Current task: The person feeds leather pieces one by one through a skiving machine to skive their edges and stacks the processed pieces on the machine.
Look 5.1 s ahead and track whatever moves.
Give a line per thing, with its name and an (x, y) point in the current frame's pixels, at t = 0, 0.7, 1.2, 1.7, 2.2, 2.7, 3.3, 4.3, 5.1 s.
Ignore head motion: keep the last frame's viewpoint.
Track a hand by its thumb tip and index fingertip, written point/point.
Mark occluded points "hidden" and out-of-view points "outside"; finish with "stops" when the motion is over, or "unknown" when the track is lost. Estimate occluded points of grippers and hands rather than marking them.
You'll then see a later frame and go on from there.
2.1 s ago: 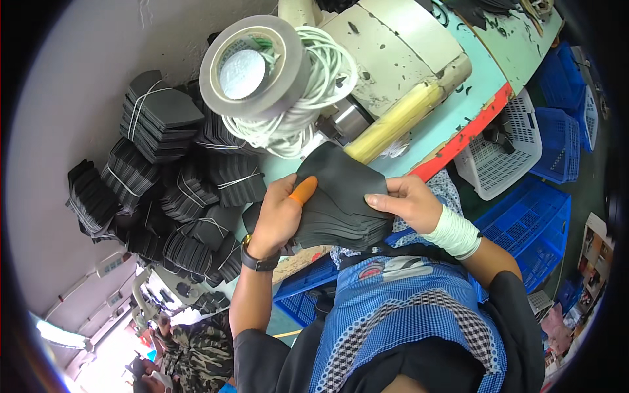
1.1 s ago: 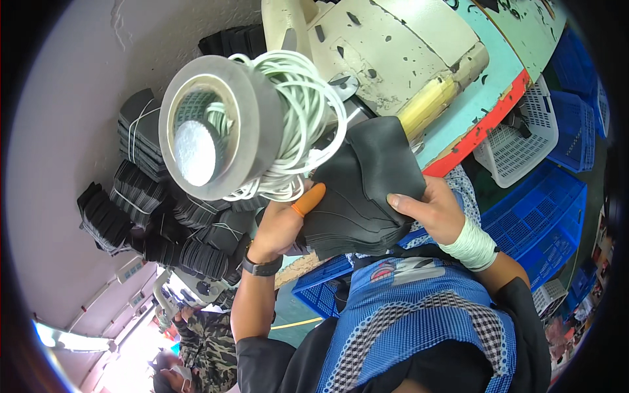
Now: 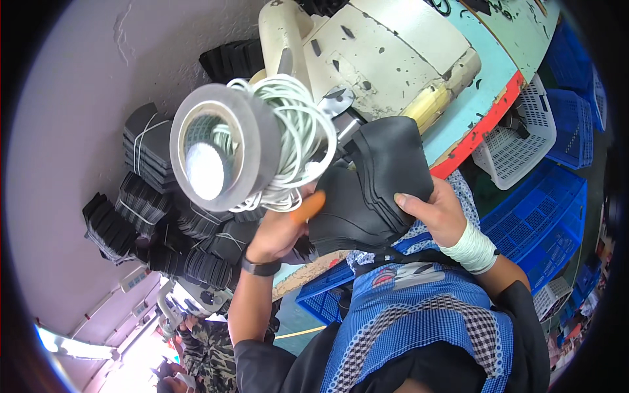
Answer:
stack of black leather pieces: (374, 187) (368, 187) (376, 198) (377, 201) (383, 185) (386, 178) (393, 175) (411, 159) (423, 244)
left hand: (317, 194)/(329, 196) (325, 193)/(331, 190) (333, 185)/(346, 188) (333, 193)/(338, 203) (333, 190)/(339, 187) (335, 200)/(338, 188) (341, 193)/(342, 189) (344, 166)/(349, 181) (427, 256)/(430, 197)
right hand: (400, 197)/(393, 189) (401, 194)/(393, 183) (412, 190)/(402, 172) (409, 199)/(406, 164) (408, 197)/(412, 157) (407, 197)/(417, 155) (411, 197)/(422, 157) (423, 196)/(436, 155) (471, 233)/(422, 223)

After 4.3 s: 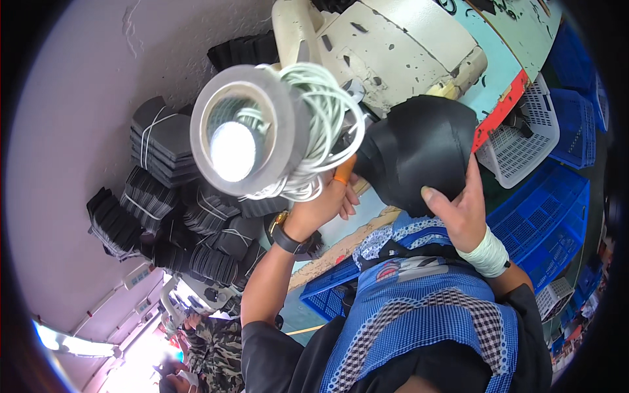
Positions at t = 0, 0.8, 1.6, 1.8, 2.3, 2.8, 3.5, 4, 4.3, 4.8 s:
stack of black leather pieces: (418, 152) (429, 238) (418, 250) (425, 252) (384, 271) (385, 272) (352, 254) (365, 206) (349, 213) (376, 215)
left hand: (351, 159)/(356, 174) (434, 248)/(436, 190) (391, 227)/(402, 190) (360, 255)/(341, 187) (382, 315)/(388, 251) (384, 282)/(392, 245) (346, 266)/(343, 220) (344, 193)/(341, 183) (323, 185)/(323, 178) (305, 201)/(301, 191)
right hand: (430, 188)/(442, 149) (477, 227)/(428, 216) (425, 222)/(412, 240) (414, 276)/(397, 245) (406, 258)/(367, 249) (411, 147)/(416, 154) (408, 197)/(393, 202) (391, 230)/(381, 221) (371, 225)/(363, 228) (390, 191)/(380, 196)

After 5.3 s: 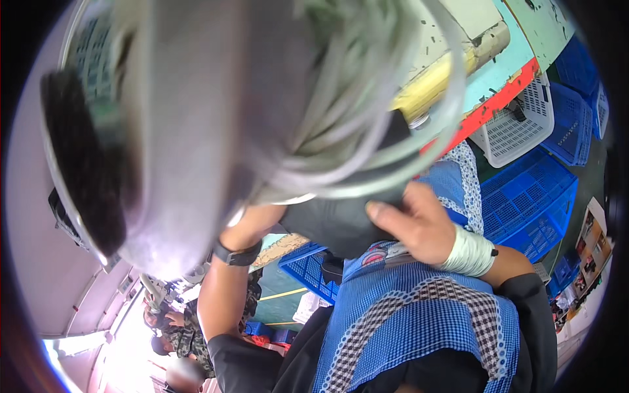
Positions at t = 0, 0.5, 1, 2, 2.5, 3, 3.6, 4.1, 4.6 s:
stack of black leather pieces: (344, 216) (363, 203) (360, 187) (365, 176) (370, 182) (371, 179) (379, 229) (366, 181) (368, 169)
left hand: (312, 159)/(311, 162) (306, 164)/(301, 166) (309, 164)/(308, 152) (308, 161)/(311, 150) (314, 159)/(317, 161) (322, 147)/(323, 156) (370, 206)/(367, 185) (331, 177)/(333, 164) (296, 135)/(304, 131)
right hand: (374, 208)/(367, 206) (396, 193)/(387, 188) (384, 201)/(376, 196) (389, 205)/(380, 193) (395, 210)/(386, 199) (389, 213)/(382, 200) (471, 82)/(467, 45) (406, 213)/(396, 201) (377, 189)/(366, 181)

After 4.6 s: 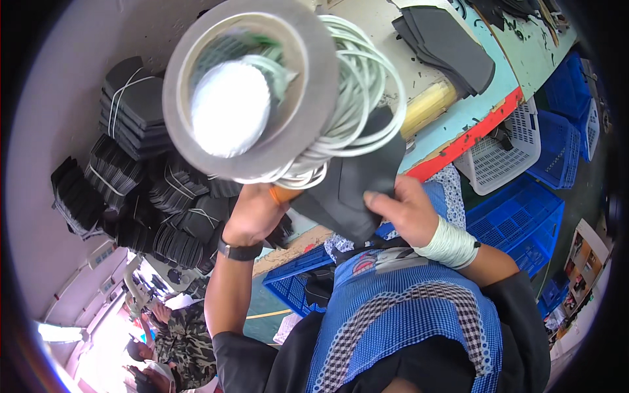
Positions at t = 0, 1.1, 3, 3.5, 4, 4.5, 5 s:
stack of black leather pieces: (354, 185) (334, 193) (395, 171) (446, 185) (448, 202) (441, 206) (441, 211)
left hand: (291, 152)/(298, 149) (298, 176)/(301, 171) (317, 157)/(331, 170) (269, 137)/(263, 135) (272, 124)/(269, 127) (274, 122)/(270, 124) (270, 114)/(265, 117)
right hand: (361, 202)/(352, 196) (346, 226)/(338, 216) (392, 210)/(384, 191) (430, 215)/(425, 198) (430, 231)/(431, 208) (423, 235)/(427, 211) (425, 238)/(428, 217)

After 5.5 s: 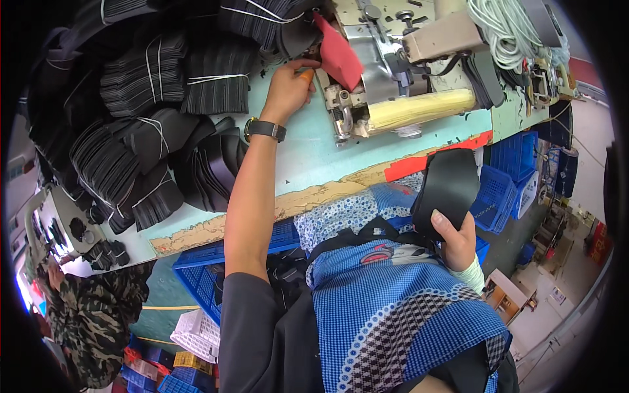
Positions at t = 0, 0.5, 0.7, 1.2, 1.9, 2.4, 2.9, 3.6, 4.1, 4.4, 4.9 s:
stack of black leather pieces: (447, 190) (444, 187) (439, 183) (430, 185) (498, 139) (488, 57) (494, 88) (397, 238) (410, 213) (316, 153) (345, 158)
left hand: (312, 74)/(318, 64) (317, 72)/(309, 52) (329, 77)/(325, 55) (285, 61)/(281, 58) (284, 61)/(278, 57) (295, 59)/(280, 52) (305, 121)/(291, 100) (400, 239)/(402, 193) (399, 217)/(403, 191) (317, 122)/(300, 137) (349, 124)/(337, 134)
right hand: (435, 214)/(430, 200) (435, 211)/(432, 198) (431, 210)/(429, 196) (421, 215)/(419, 200) (491, 167)/(494, 151) (481, 89)/(497, 67) (493, 121)/(498, 93) (402, 191)/(381, 191) (427, 62)/(424, 47) (476, 102)/(479, 103) (381, 139)/(385, 144)

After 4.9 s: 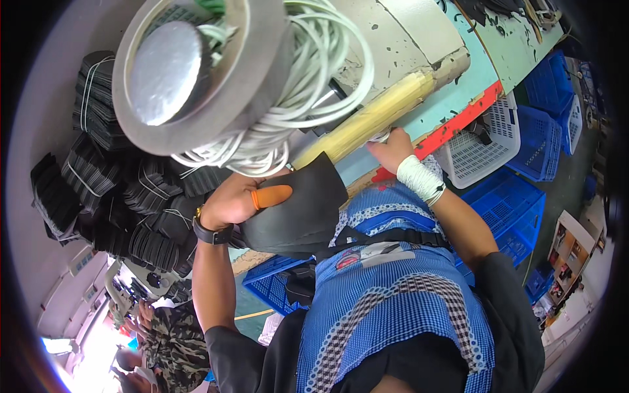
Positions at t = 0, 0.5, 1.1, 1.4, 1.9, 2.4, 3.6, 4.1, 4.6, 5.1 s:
stack of black leather pieces: (295, 208) (283, 222) (302, 198) (313, 185) hidden hidden (290, 195) (270, 217) (275, 179) (251, 198)
single dark leather piece: hidden hidden hidden (351, 137) (420, 127) (400, 47) hidden hidden hidden hidden
single dark leather piece: hidden hidden hidden hidden hidden hidden hidden (371, 151) (382, 51) (382, 51)
single dark leather piece: hidden hidden hidden hidden hidden hidden hidden hidden (322, 139) (348, 143)
left hand: (286, 181)/(287, 187) (262, 149)/(268, 149) (283, 194)/(282, 184) (284, 199)/(280, 191) (286, 199)/(283, 197) (281, 189)/(279, 195) (283, 179)/(278, 185) (267, 164)/(270, 156) (263, 146)/(256, 154) (247, 160)/(247, 170)
right hand: (369, 143)/(380, 142) (377, 145)/(382, 126) (373, 131)/(364, 112) (367, 146)/(365, 136) (402, 140)/(392, 122) (374, 138)/(363, 126) (436, 99)/(432, 84) (382, 144)/(378, 132) (333, 135)/(325, 120) (359, 146)/(351, 132)

